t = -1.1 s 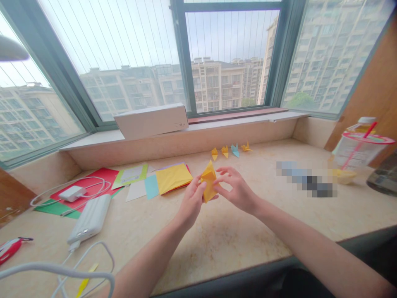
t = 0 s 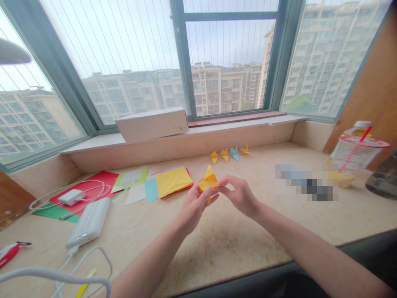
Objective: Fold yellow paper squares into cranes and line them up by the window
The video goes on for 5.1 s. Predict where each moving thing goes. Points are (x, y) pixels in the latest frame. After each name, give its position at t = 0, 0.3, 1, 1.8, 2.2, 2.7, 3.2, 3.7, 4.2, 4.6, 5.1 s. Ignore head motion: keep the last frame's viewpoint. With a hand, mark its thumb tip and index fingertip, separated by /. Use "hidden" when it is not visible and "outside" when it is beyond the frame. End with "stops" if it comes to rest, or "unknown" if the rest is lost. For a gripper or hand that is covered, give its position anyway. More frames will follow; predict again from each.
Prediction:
partly folded yellow origami paper: (208, 181) (208, 182) (209, 190) (215, 189) (217, 193) (220, 190) (219, 193) (223, 199) (216, 186) (213, 188) (213, 189)
left hand: (213, 188)/(215, 183) (217, 192)/(216, 184) (212, 195)/(214, 192) (215, 197)/(216, 182) (212, 187)/(217, 189) (218, 191)/(218, 192) (217, 188)/(214, 198) (220, 196)/(216, 203) (213, 190)/(211, 193) (215, 191)/(214, 191) (215, 192)/(216, 190)
right hand: (218, 188)/(217, 189) (215, 187)/(215, 188) (218, 194)/(218, 195) (223, 185)/(222, 177) (219, 185)/(220, 180) (218, 186)/(221, 170) (220, 180)/(216, 177) (221, 178)/(218, 177) (214, 186)/(219, 181) (214, 188)/(217, 187) (216, 188)/(215, 188)

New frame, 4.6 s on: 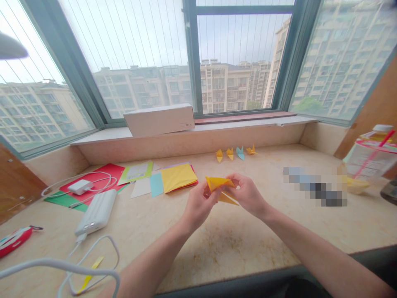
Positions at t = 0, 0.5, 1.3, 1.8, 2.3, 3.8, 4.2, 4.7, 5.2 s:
partly folded yellow origami paper: (219, 185) (219, 187) (217, 189) (216, 189) (217, 186) (221, 182) (221, 182) (222, 178) (215, 175)
left hand: (221, 189)/(220, 189) (222, 190)/(222, 188) (219, 188)/(219, 191) (219, 186)/(220, 191) (217, 185)/(220, 185) (207, 177)/(211, 177) (210, 180)/(212, 182) (212, 179)/(214, 186) (206, 173)/(214, 181)
right hand: (221, 186)/(223, 185) (223, 186)/(221, 186) (222, 185)/(221, 184) (223, 188)/(219, 186) (229, 188)/(216, 183) (231, 180)/(225, 182) (230, 180)/(227, 175) (232, 174)/(231, 171) (231, 185)/(224, 183)

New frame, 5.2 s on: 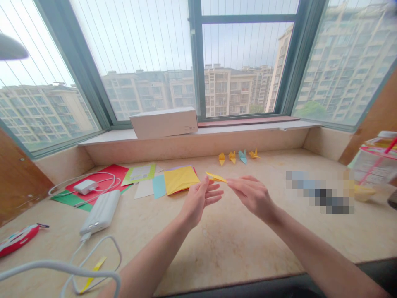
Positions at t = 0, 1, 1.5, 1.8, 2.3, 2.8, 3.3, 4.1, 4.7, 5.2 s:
partly folded yellow origami paper: (218, 178) (220, 193) (220, 188) (218, 186) (218, 188) (218, 191) (214, 189) (218, 191) (217, 183) (215, 180)
left hand: (209, 176)/(216, 184) (223, 189)/(224, 189) (225, 191)/(226, 184) (224, 190)/(226, 187) (226, 192)/(228, 190) (226, 192)/(228, 190) (221, 187)/(226, 188) (224, 190)/(228, 192) (222, 186)/(222, 191) (221, 188)/(227, 186)
right hand: (234, 188)/(226, 186) (224, 190)/(222, 177) (225, 188)/(223, 177) (225, 187)/(223, 181) (227, 186)/(224, 184) (226, 188)/(224, 188) (226, 193)/(218, 190) (223, 188)/(223, 189) (225, 192)/(223, 193) (226, 194)/(220, 192)

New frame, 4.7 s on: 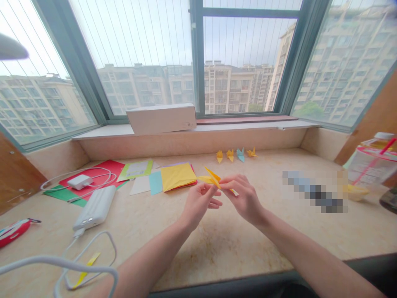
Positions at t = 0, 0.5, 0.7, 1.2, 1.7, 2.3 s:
left hand: (220, 183)/(219, 189) (218, 186)/(224, 184) (217, 184)/(223, 181) (221, 189)/(226, 183) (219, 187)/(223, 186) (220, 185)/(223, 185)
right hand: (223, 190)/(220, 191) (223, 192)/(217, 190) (223, 191)/(217, 189) (223, 187)/(222, 189) (223, 186)/(222, 186) (221, 185)/(222, 179)

